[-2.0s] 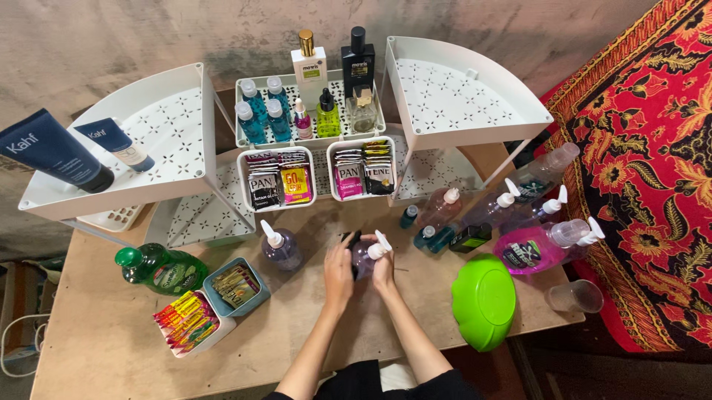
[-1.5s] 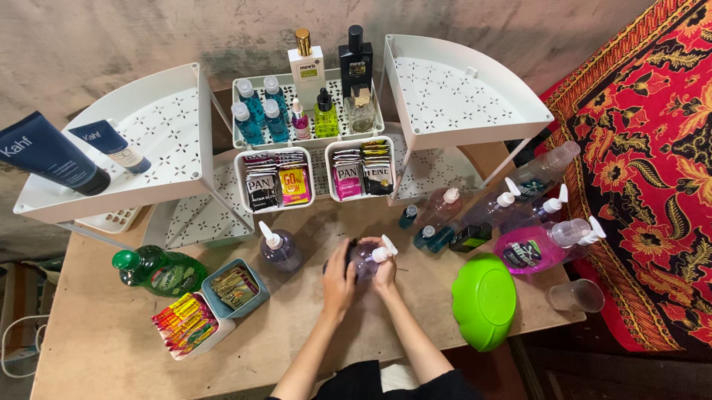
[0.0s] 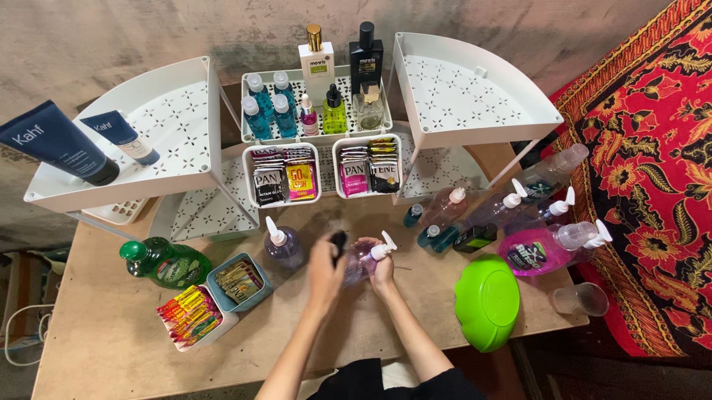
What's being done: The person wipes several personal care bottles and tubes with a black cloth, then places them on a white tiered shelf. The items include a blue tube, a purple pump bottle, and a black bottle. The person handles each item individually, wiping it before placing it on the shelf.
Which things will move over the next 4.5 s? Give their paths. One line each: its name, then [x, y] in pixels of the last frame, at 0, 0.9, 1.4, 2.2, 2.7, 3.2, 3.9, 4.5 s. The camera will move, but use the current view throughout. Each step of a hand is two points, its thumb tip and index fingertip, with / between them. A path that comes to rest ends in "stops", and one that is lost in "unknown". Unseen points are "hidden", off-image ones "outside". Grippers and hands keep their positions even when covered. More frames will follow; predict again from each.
translucent purple pump bottle: [359, 262] [345, 268] [342, 268] [352, 256] [356, 262] [359, 263] [367, 265] [364, 268]
black cloth: [337, 244] [363, 250] [325, 258] [341, 243] [345, 242] [354, 254] [363, 245] [363, 234]
left hand: [345, 255]/[335, 241] [360, 263]/[362, 244] [317, 264]/[320, 250] [350, 266]/[346, 245] [351, 263]/[346, 242] [368, 277]/[362, 254] [364, 262]/[361, 238] [372, 258]/[373, 237]
right hand: [382, 240]/[363, 240] [372, 241]/[362, 239] [375, 243]/[359, 236] [355, 236]/[356, 237] [360, 236]/[361, 241] [373, 233]/[369, 233] [380, 241]/[370, 238] [383, 238]/[376, 238]

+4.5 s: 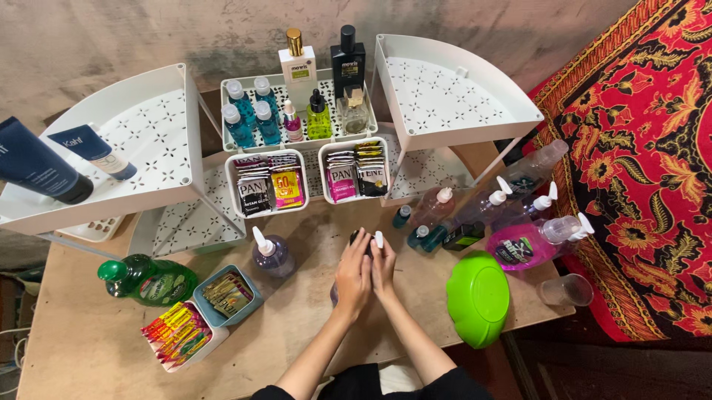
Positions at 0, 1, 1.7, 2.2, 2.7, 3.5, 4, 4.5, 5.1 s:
translucent purple pump bottle: [358, 271] [368, 272] [373, 266] [373, 281] [376, 276] [350, 267] [351, 272] [366, 258] [364, 261]
black cloth: [356, 238] [349, 272] [367, 253] [384, 269] [357, 271] [360, 252] [365, 256] [363, 257] [368, 251]
left hand: [366, 261]/[366, 240] [344, 273]/[345, 261] [370, 263]/[368, 246] [388, 275]/[387, 258] [356, 260]/[360, 250] [375, 270]/[377, 252] [362, 268]/[360, 248] [368, 274]/[358, 249] [372, 264]/[362, 242]
right hand: [376, 240]/[369, 241] [400, 242]/[387, 243] [393, 254]/[390, 249] [399, 274]/[402, 267] [390, 281]/[394, 270] [378, 275]/[380, 263] [371, 268]/[374, 255] [371, 242]/[366, 236] [375, 245]/[371, 239]

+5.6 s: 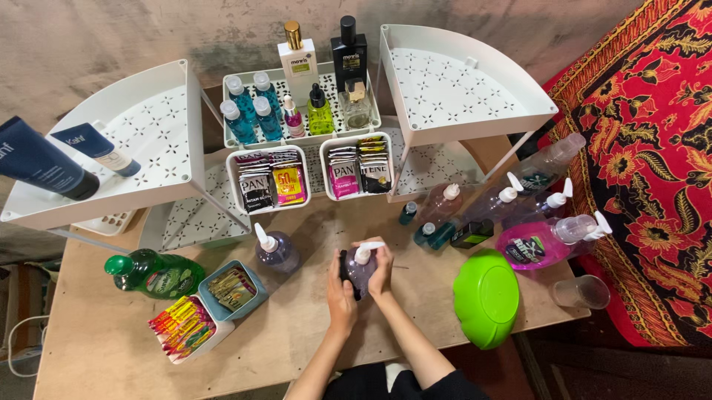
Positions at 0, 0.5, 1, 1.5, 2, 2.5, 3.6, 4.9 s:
translucent purple pump bottle: [360, 267] [356, 267] [354, 263] [361, 261] [350, 276] [332, 276] [341, 259] [337, 270]
black cloth: [346, 272] [337, 245] [339, 260] [342, 267] [369, 270] [337, 263] [312, 266] [306, 270]
left hand: [345, 281]/[342, 260] [343, 256]/[351, 244] [327, 257]/[337, 247] [345, 277]/[338, 252] [365, 273]/[368, 254] [339, 264]/[341, 249] [319, 286]/[322, 267] [308, 279]/[310, 266]
right hand: [382, 246]/[364, 247] [380, 251]/[367, 246] [372, 250]/[367, 245] [383, 245]/[376, 244] [386, 250]/[379, 259] [349, 264]/[359, 244] [360, 247]/[329, 258] [353, 259]/[322, 273]

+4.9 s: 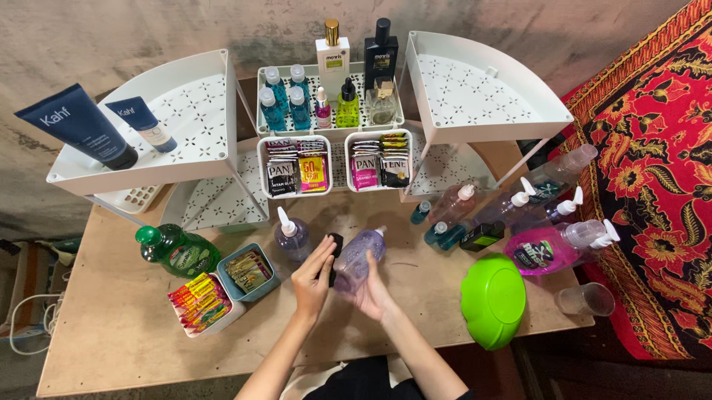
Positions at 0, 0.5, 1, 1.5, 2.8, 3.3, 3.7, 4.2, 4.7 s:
translucent purple pump bottle: [358, 260] [369, 253] [358, 254] [364, 255] [367, 256] [354, 259] [350, 258] [356, 250] [373, 246]
black cloth: [334, 253] [349, 257] [340, 262] [371, 246] [360, 250] [370, 256] [367, 258] [371, 247] [372, 241]
left hand: [335, 262]/[337, 250] [345, 249]/[349, 239] [335, 248]/[345, 242] [377, 252]/[375, 230] [359, 275]/[359, 235] [367, 284]/[372, 247] [370, 283]/[361, 245] [367, 277]/[369, 240] [366, 269]/[369, 235]
right hand: [374, 251]/[343, 262] [355, 274]/[371, 248] [370, 267]/[382, 240] [388, 247]/[390, 235] [387, 253]/[390, 243] [382, 254]/[387, 242] [385, 261]/[397, 241] [384, 254]/[389, 239] [385, 249]/[391, 237]

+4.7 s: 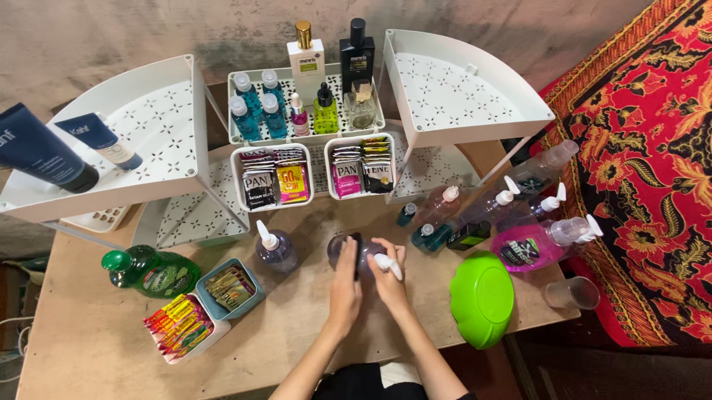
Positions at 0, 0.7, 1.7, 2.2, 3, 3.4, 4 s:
translucent purple pump bottle: [358, 256] [379, 255] [377, 258] [376, 259] [366, 262] [371, 254] [371, 252]
black cloth: [356, 251] [388, 249] [389, 253] [376, 247] [384, 255] stops
left hand: [352, 281]/[353, 246] [377, 270]/[384, 241] [379, 287]/[388, 252] [372, 281]/[376, 247] [376, 284]/[382, 251] [385, 287]/[393, 253] [383, 289]/[390, 256]
right hand: [370, 259]/[376, 245] [406, 255]/[405, 245] [403, 259]/[404, 253] [389, 257]/[393, 245] [400, 258]/[386, 254] [405, 257]/[411, 242] [397, 251]/[400, 243]

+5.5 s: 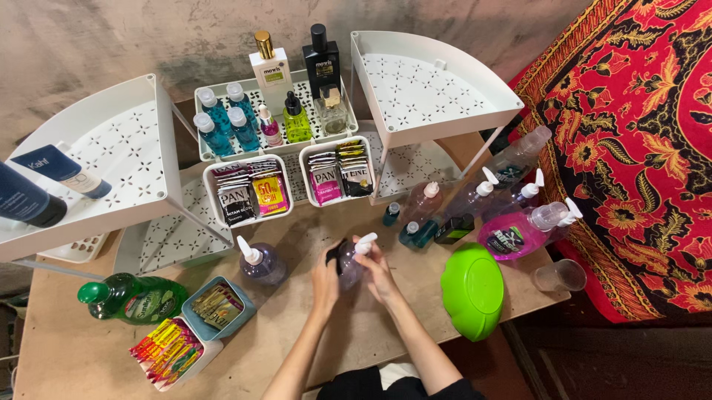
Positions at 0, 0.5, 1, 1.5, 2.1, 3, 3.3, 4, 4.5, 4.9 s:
translucent purple pump bottle: [350, 264] [348, 260] [382, 252] [512, 82] [499, 88] [499, 76] stops
black cloth: [335, 256] [333, 270] [343, 274] [345, 284] [348, 281] [337, 280] [334, 282] [330, 272] [347, 287] [353, 286]
black rectangular bottle: [454, 229] [454, 229] [454, 229] [454, 229] [454, 229] [454, 229] [459, 226] [393, 250] [342, 275] [341, 276]
left hand: [331, 260]/[337, 243] [337, 282]/[328, 252] [341, 278]/[345, 263] [334, 278]/[342, 269] [331, 269]/[337, 262] [325, 275]/[331, 269] [322, 281]/[329, 278] [302, 276]/[320, 267] [341, 306]/[350, 271] [337, 309]/[346, 270]
right hand: [356, 258]/[357, 238] [355, 260]/[360, 241] [380, 261]/[394, 233] [486, 88]/[540, 68] [482, 92]/[533, 66] [502, 186]/[533, 172] [457, 233]/[472, 210] [412, 249]/[424, 247] [357, 271]/[362, 258] [358, 272]/[359, 260]

